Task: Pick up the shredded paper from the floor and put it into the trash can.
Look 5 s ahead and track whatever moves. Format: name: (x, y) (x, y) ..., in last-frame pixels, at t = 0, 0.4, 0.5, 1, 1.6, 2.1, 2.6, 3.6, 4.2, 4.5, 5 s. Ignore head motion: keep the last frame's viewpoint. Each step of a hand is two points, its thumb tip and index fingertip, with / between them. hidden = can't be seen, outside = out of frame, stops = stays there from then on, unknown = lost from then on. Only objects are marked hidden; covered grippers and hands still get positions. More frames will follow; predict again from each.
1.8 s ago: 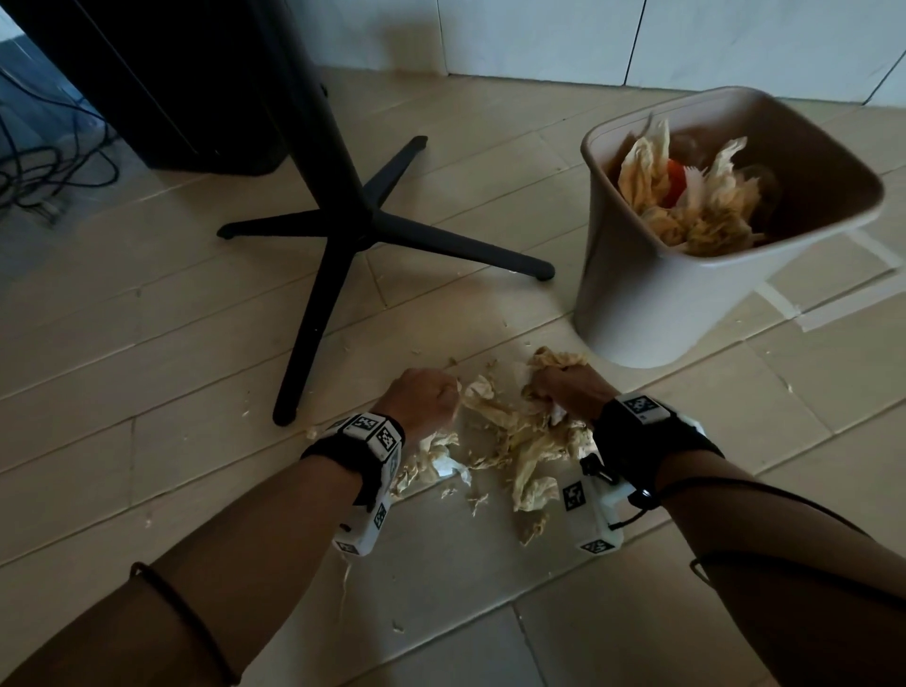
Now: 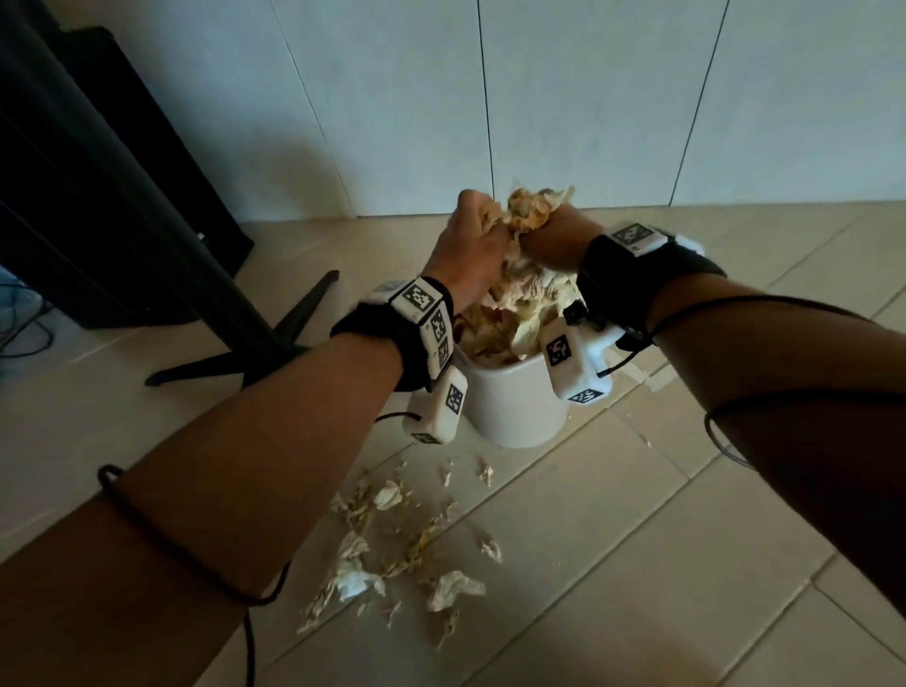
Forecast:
large bunch of shredded paper: (527, 248) (523, 294) (521, 305) (511, 317) (544, 318) stops
small bunch of shredded paper: (389, 555) (389, 555) (389, 555) (389, 555) (389, 555) (389, 555) (389, 555) (389, 555) (389, 555) (389, 555) (382, 578)
left hand: (505, 215)/(497, 208) (530, 317)/(521, 275) (516, 325)/(512, 299) (511, 334)/(519, 288) (341, 348)/(343, 353) (336, 475)/(341, 444) (400, 494)/(406, 464) (369, 504)/(370, 464) (340, 480)/(343, 472) (354, 484)/(364, 477) (370, 547)/(376, 513)
right hand: (516, 234)/(515, 241) (532, 331)/(535, 305) unknown

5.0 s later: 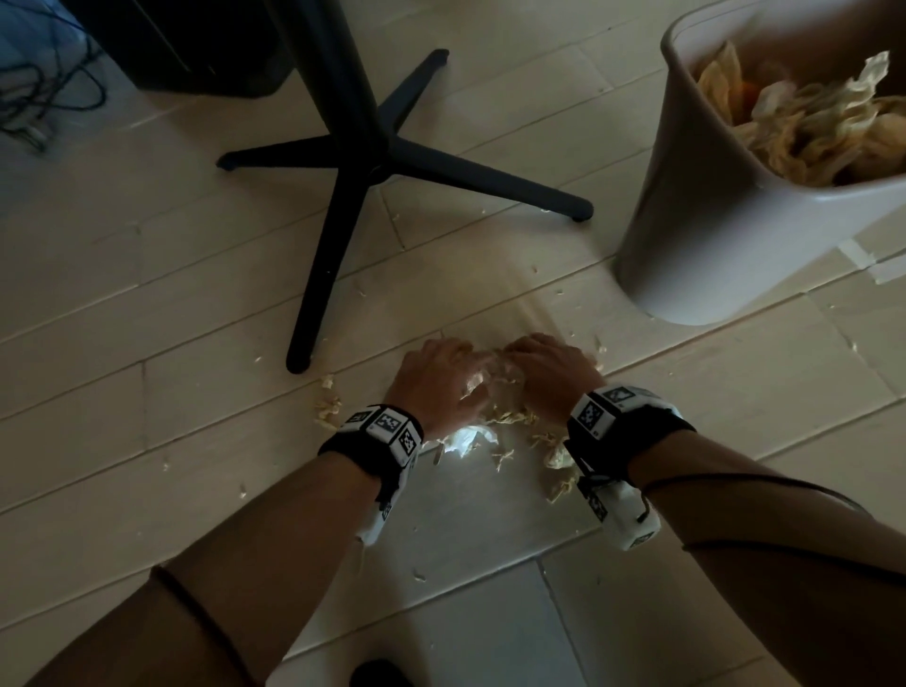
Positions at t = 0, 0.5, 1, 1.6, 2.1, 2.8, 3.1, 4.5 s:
small bunch of shredded paper: (488, 422) (476, 416) (478, 413) (542, 424) (517, 429) (501, 441) (517, 399) (535, 425)
left hand: (487, 391)/(492, 357) (402, 380)/(400, 360) (433, 410)/(421, 396) (544, 407)/(528, 346) (511, 448)/(528, 397) (444, 434)/(478, 417) (473, 389)/(502, 365) (528, 412)/(530, 408)
right hand: (511, 380)/(494, 353) (553, 383)/(552, 351) (539, 412)/(524, 392) (545, 472)/(575, 417) (545, 476)/(548, 436) (564, 461)/(545, 447) (550, 400)/(537, 385) (537, 427)/(539, 413)

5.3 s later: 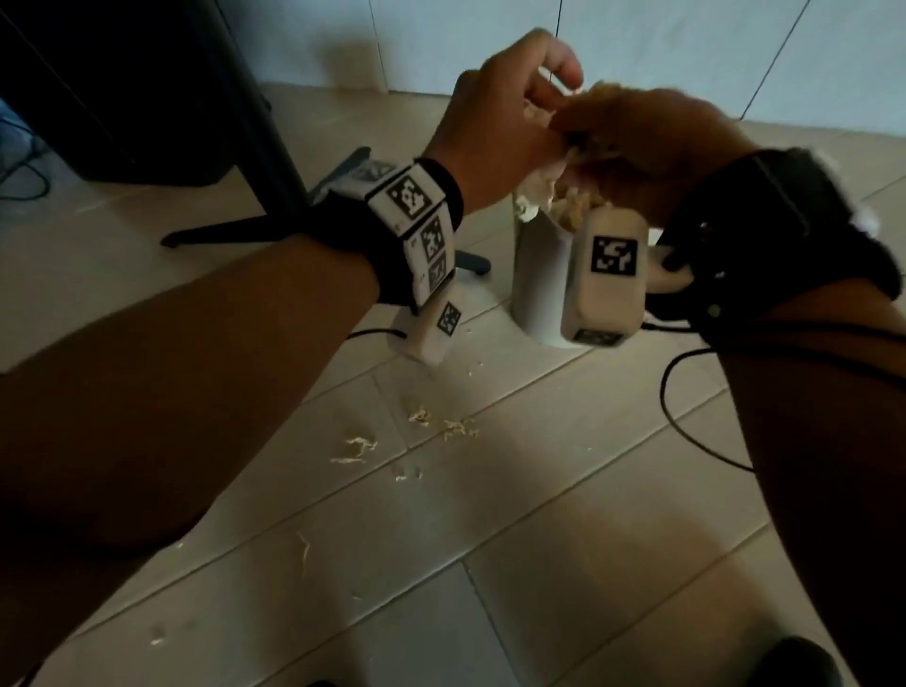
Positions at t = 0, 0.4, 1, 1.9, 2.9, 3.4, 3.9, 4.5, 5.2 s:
small bunch of shredded paper: (573, 128) (644, 149) (591, 194) (609, 205) stops
pinch of thin paper scraps: (411, 433) (411, 433) (411, 433) (411, 433) (479, 426) (461, 436) (417, 477) (345, 514) (321, 554)
left hand: (578, 132)/(566, 92) (656, 135)/(661, 85) (596, 190)/(604, 186) (356, 464)/(374, 433) (420, 387)/(434, 378) (413, 416)/(423, 417) (424, 471)/(418, 465) (342, 527)/(347, 515) (303, 559)/(309, 558)
right hand: (550, 131)/(544, 126) (597, 100)/(625, 116) (613, 212)/(619, 204) (408, 408)/(396, 389) (469, 434)/(460, 425) (463, 439)/(453, 437) (453, 439)/(446, 440) (445, 469)/(435, 470) (397, 487)/(388, 494)

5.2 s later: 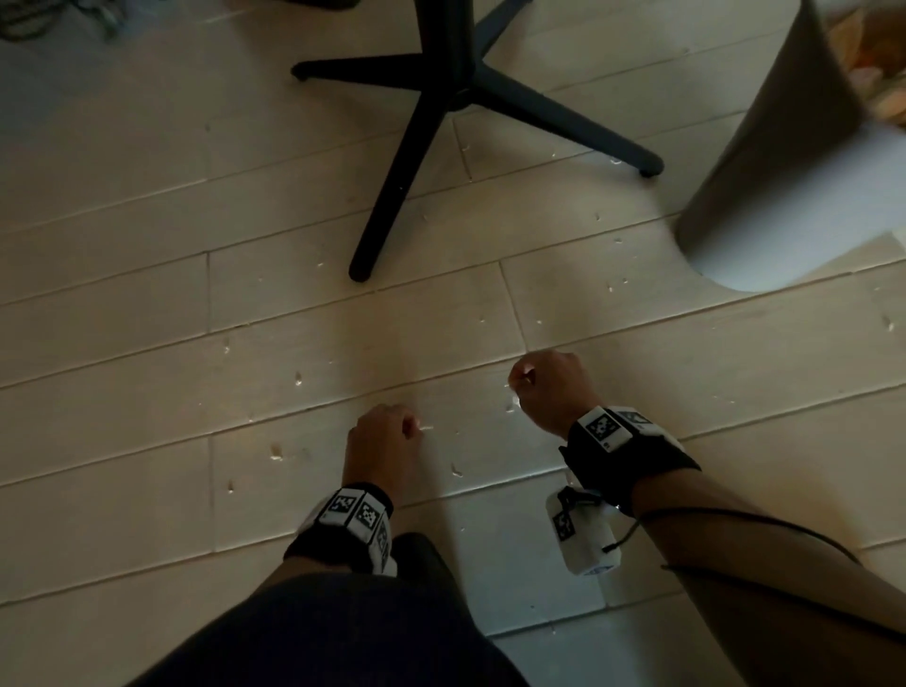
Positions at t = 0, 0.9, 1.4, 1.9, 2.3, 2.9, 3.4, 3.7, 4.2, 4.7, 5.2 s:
pinch of thin paper scraps: (425, 428) (904, 19) outside hidden hidden hidden hidden hidden hidden hidden hidden
left hand: (414, 427)/(417, 428) (859, 20)/(862, 23) outside outside outside (488, 184)/(492, 187) (469, 158)/(463, 145) (467, 161)/(463, 158) (544, 193)/(537, 206) (611, 280)/(621, 278) (600, 308)/(602, 313)
right hand: (519, 387)/(508, 390) (897, 11)/(881, 23) outside outside outside (632, 260)/(634, 241) (656, 274)/(645, 253) (661, 277)/(645, 273) (662, 287)/(648, 283) (671, 304)/(658, 292) (646, 327)/(640, 319)

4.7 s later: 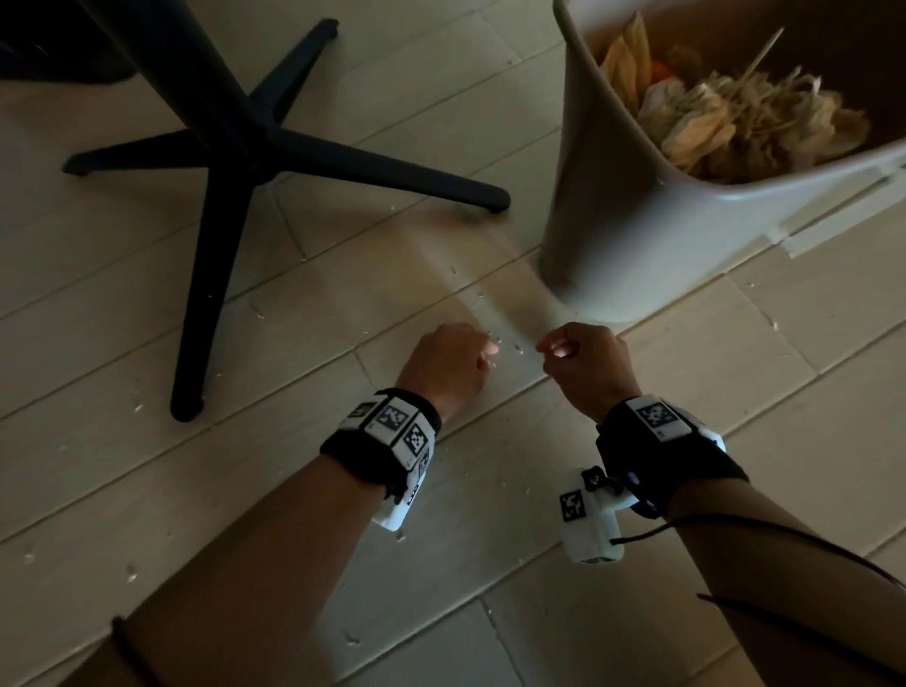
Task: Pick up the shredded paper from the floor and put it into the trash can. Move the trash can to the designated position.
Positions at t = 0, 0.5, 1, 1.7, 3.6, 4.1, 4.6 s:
pinch of tiny paper crumbs: (494, 351) (478, 368) (494, 277) (779, 70) hidden hidden hidden
left hand: (481, 349)/(494, 340) (476, 385)/(483, 386) (483, 288)/(483, 277) (734, 60)/(787, 69) unknown
right hand: (552, 360)/(536, 349) (531, 396)/(522, 389) (495, 290)/(496, 292) outside unknown

